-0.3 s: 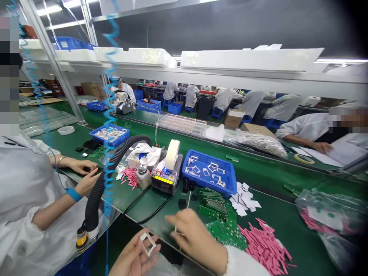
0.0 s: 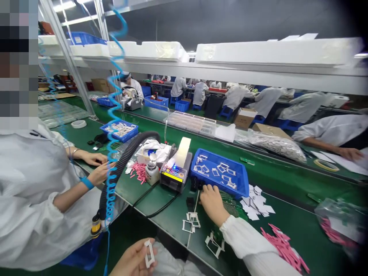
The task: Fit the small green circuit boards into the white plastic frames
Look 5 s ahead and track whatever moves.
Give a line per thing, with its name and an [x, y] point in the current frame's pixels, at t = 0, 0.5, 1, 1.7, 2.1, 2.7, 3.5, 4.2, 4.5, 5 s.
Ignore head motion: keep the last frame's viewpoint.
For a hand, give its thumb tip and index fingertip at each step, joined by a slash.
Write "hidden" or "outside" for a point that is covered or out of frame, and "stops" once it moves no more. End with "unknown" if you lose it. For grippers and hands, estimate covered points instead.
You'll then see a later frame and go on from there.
white plastic frame: [149, 254] [108, 247] [99, 241] [180, 255] [187, 236] [209, 262] [213, 264] [195, 224] [198, 232] [208, 248]
small dark display panel: hidden [182, 209] [102, 237] [196, 246] [205, 229] [214, 235] [216, 237] [206, 221] [212, 231] [223, 244]
left hand: [147, 245]/[152, 243] [106, 243]/[112, 239] [101, 235]/[103, 231] [175, 242]/[191, 251] [183, 220]/[199, 231] [208, 262]/[220, 256] [215, 265]/[227, 263] [193, 214]/[205, 223] [194, 217]/[207, 229] [206, 235]/[217, 245]
right hand: [202, 199]/[203, 198] [179, 212]/[177, 208] [99, 235]/[95, 244] [194, 254]/[190, 235] [209, 248]/[210, 221] [219, 228]/[217, 234] [222, 232]/[219, 238] [250, 260]/[251, 272] [234, 259]/[234, 266] [215, 251]/[214, 234]

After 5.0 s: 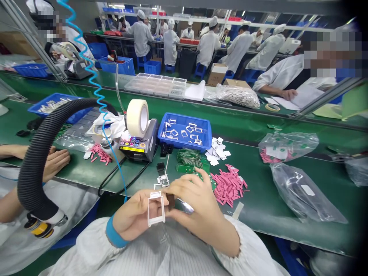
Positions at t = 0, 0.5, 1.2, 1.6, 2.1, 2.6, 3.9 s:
white plastic frame: [156, 209] [140, 215] [162, 209] [152, 206] [156, 231] [154, 221] [169, 191]
small dark display panel: [170, 201] [162, 201] [175, 200] [169, 198] [175, 214] [170, 209] [169, 192]
left hand: [149, 201]/[165, 204] [133, 199]/[153, 208] [156, 203]/[173, 205] [148, 193]/[164, 200] [151, 216]/[172, 225] [149, 211]/[171, 215] [164, 184]/[174, 181]
right hand: [163, 209]/[164, 194] [167, 220]/[166, 189] [184, 195]/[182, 204] [198, 205]/[196, 208] [176, 249]/[175, 197] [176, 206]/[172, 197] [207, 182]/[210, 162]

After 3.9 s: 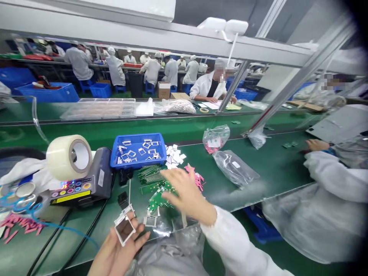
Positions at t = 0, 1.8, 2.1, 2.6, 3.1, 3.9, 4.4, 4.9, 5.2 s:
white plastic frame: [125, 227] [111, 265] [101, 254] [114, 266] [124, 229] [137, 221] [137, 220] [126, 226] [128, 224]
small dark display panel: [125, 228] [111, 268] [101, 255] [114, 265] [124, 229] hidden hidden hidden hidden
white square backing sheet: hidden hidden [115, 231] [129, 235] [140, 216] [137, 220] [137, 220] [126, 226] [128, 224]
left hand: [117, 222]/[130, 212] [107, 266]/[130, 247] [89, 254]/[113, 236] [102, 262]/[128, 246] [114, 235]/[131, 210] [130, 218]/[137, 211] [130, 217]/[140, 212] [117, 223]/[133, 214] [119, 220]/[133, 212]
right hand: [162, 196]/[162, 174] [128, 231]/[121, 231] [160, 221]/[160, 227] [153, 219]/[149, 223] [144, 224]/[139, 220] [166, 193]/[163, 188] [183, 177]/[183, 179] [178, 175]/[180, 182] [180, 176]/[178, 179]

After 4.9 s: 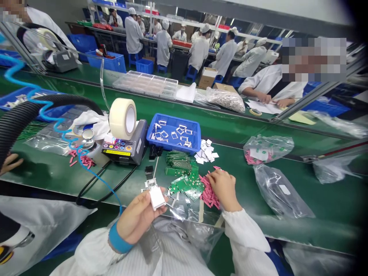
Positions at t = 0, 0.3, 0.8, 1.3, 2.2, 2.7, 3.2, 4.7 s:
white plastic frame: [157, 198] [158, 196] [154, 203] [147, 203] [131, 208] [99, 236] [54, 233] [133, 197]
small dark display panel: hidden hidden hidden hidden hidden hidden [54, 233] [133, 199]
white square backing sheet: [157, 198] [158, 196] [154, 202] [147, 203] [132, 208] hidden hidden hidden
pink connector strip: [208, 176] [211, 173] [162, 203] [155, 205] [140, 211] [101, 234] hidden hidden
left hand: [151, 192]/[163, 190] [152, 190]/[163, 188] [148, 197]/[160, 193] [140, 198]/[154, 194] [128, 210]/[131, 187] [94, 251]/[100, 233] [44, 238]/[51, 223] [129, 198]/[133, 184]
right hand: [208, 172]/[208, 179] [213, 174]/[209, 176] [174, 198]/[165, 203] [169, 200]/[160, 205] [137, 213]/[138, 207] [98, 241]/[101, 231] [126, 159]/[128, 163] [140, 191]/[140, 198]

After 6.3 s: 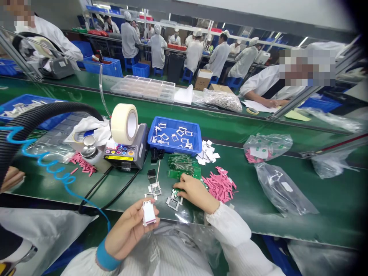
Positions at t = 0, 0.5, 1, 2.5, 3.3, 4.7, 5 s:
white plastic frame: [149, 213] [157, 207] [150, 220] hidden hidden hidden hidden
white square backing sheet: [149, 212] [157, 207] hidden hidden hidden hidden hidden
pink connector strip: [151, 222] [160, 217] hidden hidden hidden hidden hidden
small green circuit board: [177, 190] [182, 196] [150, 201] [142, 198] [152, 192] [208, 135] [208, 135]
white plastic frame: hidden hidden hidden hidden hidden [153, 187] [134, 205]
left hand: [145, 207]/[154, 200] [152, 205]/[162, 192] [148, 208]/[158, 194] [144, 206]/[147, 190] [155, 197]/[156, 177] [141, 197]/[146, 189] [133, 202]/[138, 196]
right hand: [178, 193]/[174, 188] [186, 196]/[177, 196] [159, 221]/[154, 217] [149, 208]/[147, 199] [156, 205]/[154, 198] [157, 191]/[156, 192] [148, 187]/[144, 186]

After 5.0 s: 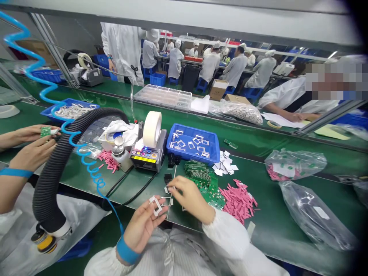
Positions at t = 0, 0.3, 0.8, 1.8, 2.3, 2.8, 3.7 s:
white plastic frame: [156, 205] [136, 223] [67, 248] [159, 268] [183, 255] [183, 242] [172, 229]
small dark display panel: hidden [171, 169] [69, 246] [171, 236] [190, 227] [188, 219] [185, 219]
left hand: [155, 202]/[159, 198] [135, 220]/[140, 212] [62, 242]/[66, 230] outside/[171, 258] [182, 270]/[194, 246] [182, 245]/[191, 234] [166, 225]/[179, 223]
right hand: [168, 190]/[164, 189] [171, 177]/[169, 174] [64, 251]/[62, 246] [169, 239]/[172, 215] [197, 215]/[195, 224] [195, 216]/[193, 223] [178, 223]/[176, 213]

